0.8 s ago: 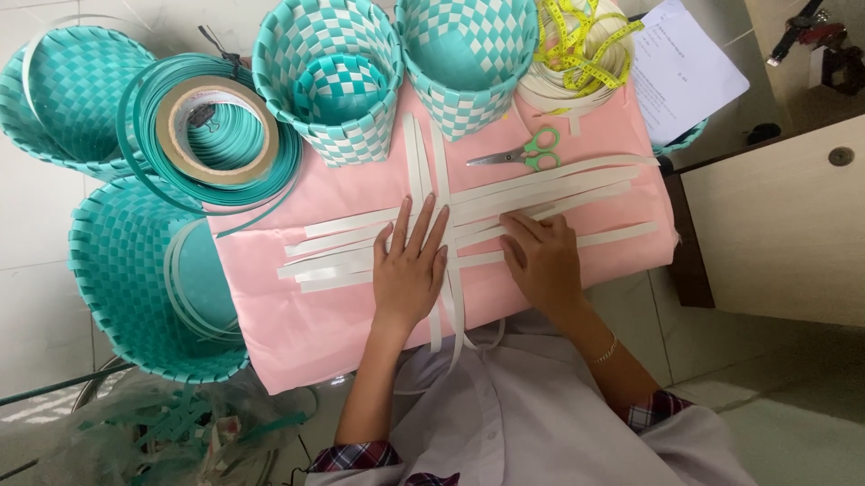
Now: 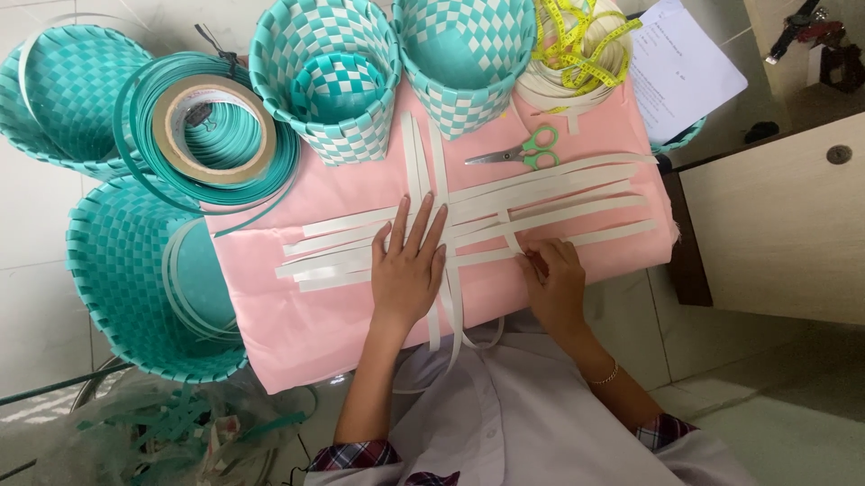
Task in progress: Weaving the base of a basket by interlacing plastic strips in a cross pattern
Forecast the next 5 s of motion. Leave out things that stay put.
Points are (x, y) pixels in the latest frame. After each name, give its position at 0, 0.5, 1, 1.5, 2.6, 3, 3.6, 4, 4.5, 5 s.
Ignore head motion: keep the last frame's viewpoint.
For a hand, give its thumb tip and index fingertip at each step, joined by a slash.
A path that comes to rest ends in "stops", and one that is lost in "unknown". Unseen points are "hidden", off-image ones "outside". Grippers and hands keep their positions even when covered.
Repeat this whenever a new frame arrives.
white plastic strip: (530, 270) (540, 265) (544, 266) (546, 275) (535, 271) (548, 271) (537, 268) (532, 258) (523, 258) (523, 258)
right hand: (520, 252)/(522, 249) (531, 248)/(530, 245) (539, 250)/(537, 248) (547, 242)/(542, 242) (532, 223)/(528, 220) (528, 219)/(530, 225) (537, 228)/(528, 218) (527, 218)/(535, 207) (559, 239)/(569, 250) (563, 177)/(558, 163)

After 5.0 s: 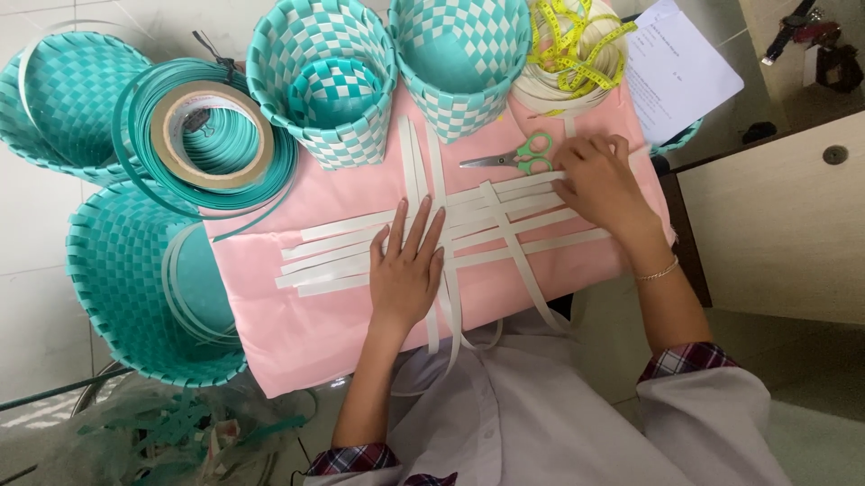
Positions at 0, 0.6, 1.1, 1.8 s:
white plastic strip: (520, 258) (520, 258) (520, 258) (499, 252)
right hand: (562, 178)/(557, 163) (533, 143)/(536, 146) (570, 206)/(576, 193) (506, 272)/(499, 296)

